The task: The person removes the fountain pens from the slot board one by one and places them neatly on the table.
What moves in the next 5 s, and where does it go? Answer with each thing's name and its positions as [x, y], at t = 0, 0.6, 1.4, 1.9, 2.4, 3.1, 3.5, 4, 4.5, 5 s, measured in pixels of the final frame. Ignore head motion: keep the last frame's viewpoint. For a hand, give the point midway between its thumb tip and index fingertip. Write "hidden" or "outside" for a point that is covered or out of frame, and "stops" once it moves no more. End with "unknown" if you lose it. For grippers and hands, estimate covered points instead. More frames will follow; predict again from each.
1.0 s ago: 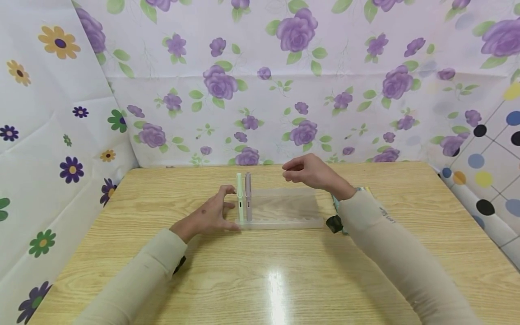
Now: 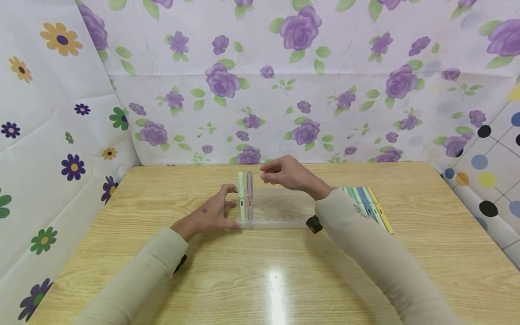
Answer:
pale purple fountain pen: [250, 196] [250, 196] [254, 195] [275, 197] [297, 194] [330, 190] [345, 192] [373, 197] [389, 201] [393, 211]
right hand: [258, 173] [248, 175] [253, 175] [275, 172] [295, 168] [323, 164] [339, 163] [361, 167] [376, 174] [377, 184]

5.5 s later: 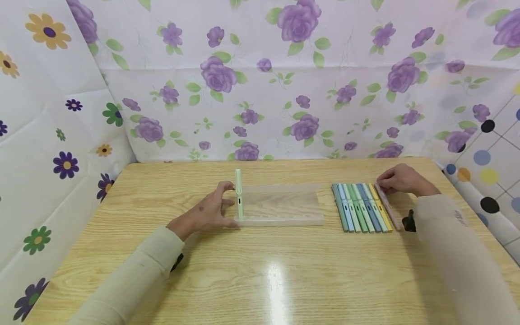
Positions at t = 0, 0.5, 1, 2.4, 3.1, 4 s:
right hand: [372, 182] [372, 183] [370, 182] [336, 167] [310, 165] [260, 171]

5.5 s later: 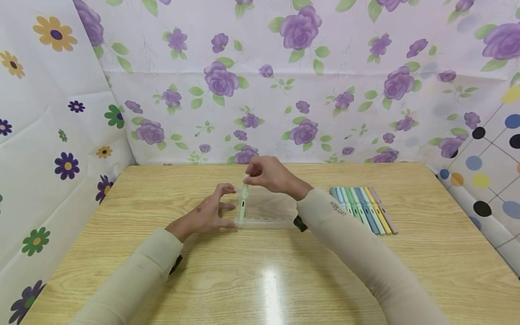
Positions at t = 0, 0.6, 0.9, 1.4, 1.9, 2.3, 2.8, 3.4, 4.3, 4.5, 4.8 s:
pale green fountain pen: [244, 199] [256, 194] [274, 193] [303, 191] [327, 194] [355, 196] [380, 197] [393, 201] [392, 210] stops
right hand: [243, 179] [259, 172] [275, 169] [303, 168] [325, 167] [344, 166] [367, 167] [377, 175] [375, 186] stops

